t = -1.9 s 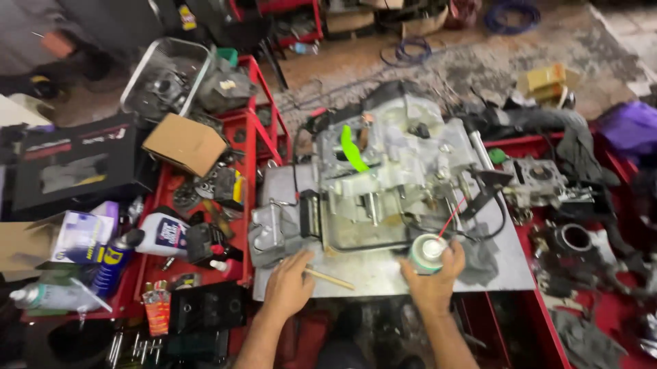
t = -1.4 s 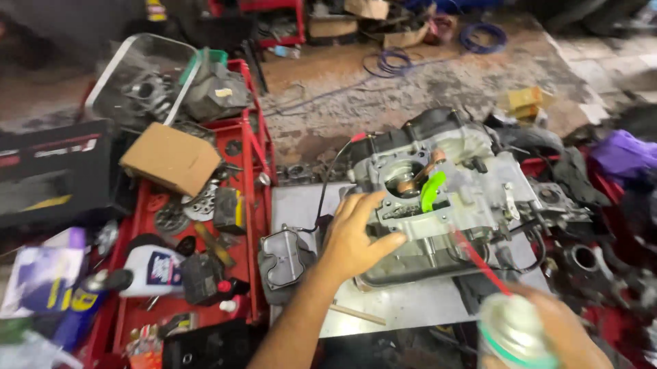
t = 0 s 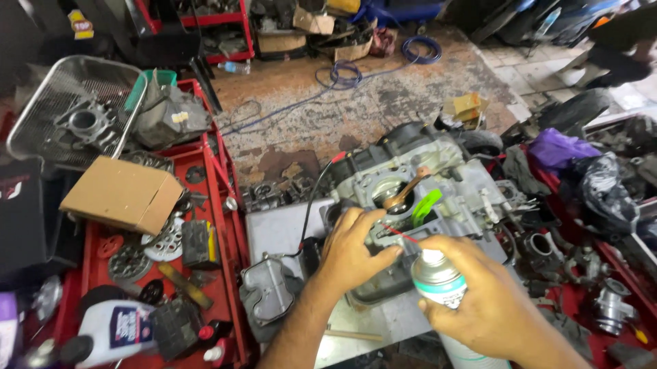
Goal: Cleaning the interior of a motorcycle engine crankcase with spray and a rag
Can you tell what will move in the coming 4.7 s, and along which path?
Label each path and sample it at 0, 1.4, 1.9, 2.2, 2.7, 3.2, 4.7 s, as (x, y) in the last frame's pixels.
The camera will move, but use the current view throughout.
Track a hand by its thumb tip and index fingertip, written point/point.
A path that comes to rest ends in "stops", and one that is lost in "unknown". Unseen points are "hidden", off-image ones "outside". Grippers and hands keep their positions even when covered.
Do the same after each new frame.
white and teal spray can with red straw: (452, 307) (515, 327) (489, 299) (488, 294) (497, 279) (480, 234) (497, 220)
left hand: (396, 250)/(383, 213) (424, 274)/(416, 227) (430, 247)/(421, 192) (429, 249)/(421, 197) (423, 246)/(410, 210) (405, 209)/(399, 158) (390, 208)/(392, 167)
right hand: (425, 303)/(421, 244) (477, 339)/(506, 282) (459, 292)/(472, 237) (457, 287)/(470, 234) (471, 281)/(488, 224) (459, 218)/(466, 168) (471, 195)/(466, 143)

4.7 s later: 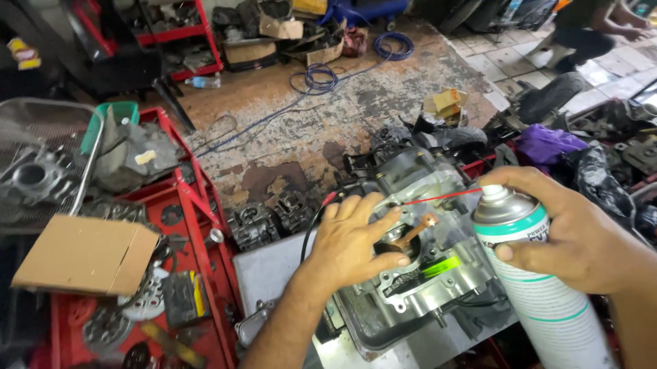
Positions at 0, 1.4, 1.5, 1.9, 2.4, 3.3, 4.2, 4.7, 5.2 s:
white and teal spray can with red straw: (534, 282) (508, 274) (512, 278) (531, 283) (525, 266) (564, 273) (606, 345) (419, 341) (451, 327)
silver engine crankcase: (421, 236) (405, 237) (407, 238) (410, 233) (414, 233) (430, 224) (440, 224) (468, 249) (468, 249)
left hand: (403, 261)/(398, 210) (372, 272)/(366, 237) (371, 267)/(367, 232) (393, 299)/(389, 262) (384, 251)/(376, 210) (402, 230)/(411, 195) (422, 283)/(421, 254) (409, 294)/(423, 253) (352, 339)/(355, 313)
right hand: (498, 250)/(484, 185) (460, 245)/(433, 195) (464, 251)/(436, 196) (483, 256)/(439, 213) (477, 237)/(453, 183) (525, 232)/(504, 178) (591, 325)/(566, 249) (402, 353)/(418, 325) (484, 315)/(514, 293)

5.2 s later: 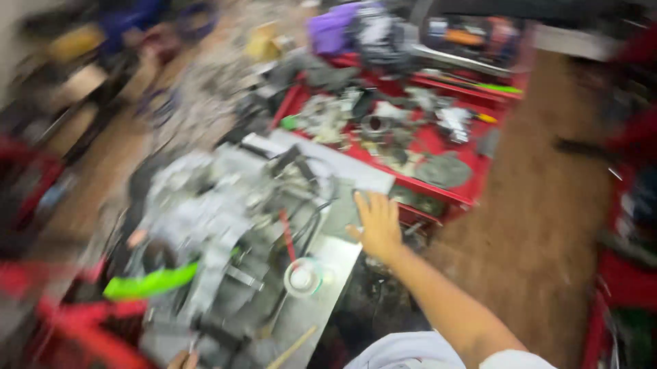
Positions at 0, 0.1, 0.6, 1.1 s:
grey rag: (344, 213) (349, 210) (274, 154) (127, 234)
silver engine crankcase: (210, 231) (210, 231) (179, 245) (145, 250)
left hand: (225, 357)/(211, 337) outside/(197, 361) (131, 286)/(139, 223) (101, 316)/(96, 294)
right hand: (350, 228)/(356, 194) (361, 217)/(364, 217) (287, 152)/(286, 133) (158, 247)/(139, 239)

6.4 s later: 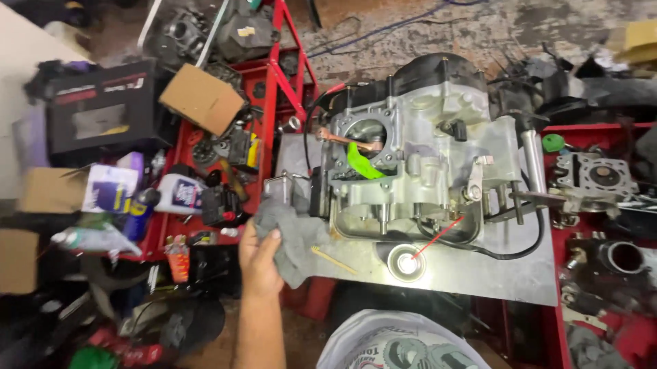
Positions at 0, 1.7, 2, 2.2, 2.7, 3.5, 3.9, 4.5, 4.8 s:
grey rag: (289, 238) (311, 102) (335, 111) (309, 120) (338, 183) (326, 157) (330, 155) (352, 189) (370, 194)
silver engine crankcase: (416, 149) (399, 141) (417, 143) (413, 145) (395, 148) (399, 122) (403, 134) (419, 147) (418, 151)
left hand: (280, 230)/(272, 213) (316, 119)/(327, 114) (325, 139)/(321, 145) (301, 142)/(292, 149) (349, 206)/(353, 207) (315, 174)/(314, 193) (336, 177)/(325, 189) (377, 222)/(371, 230) (393, 227)/(375, 232)

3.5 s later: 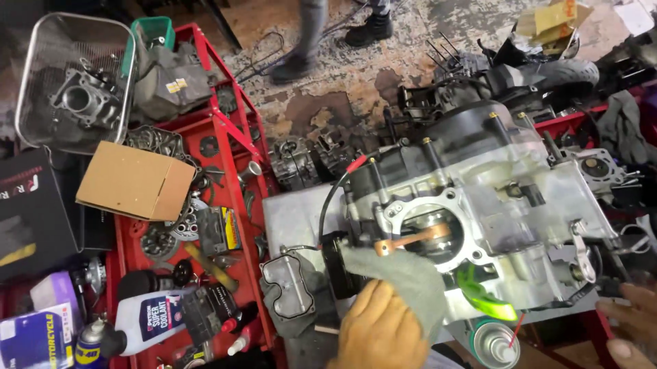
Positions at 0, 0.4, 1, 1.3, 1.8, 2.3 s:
white and teal spray can with red straw: (493, 343) (493, 343) (493, 343) (493, 343) (493, 343) (520, 345)
grey rag: (402, 279) (412, 279) (463, 323) (483, 319) (444, 341) (455, 324)
silver engine crankcase: (477, 210) (488, 225) (516, 238) (514, 243) (524, 252) (514, 251)
left hand: (407, 316)/(404, 334) (440, 315)/(421, 328) (512, 360)/(501, 368) (528, 356)/(501, 364) (457, 361)/(439, 356) outside
right hand: (611, 342)/(626, 288) outside outside outside outside/(544, 320) (481, 348)/(507, 318)

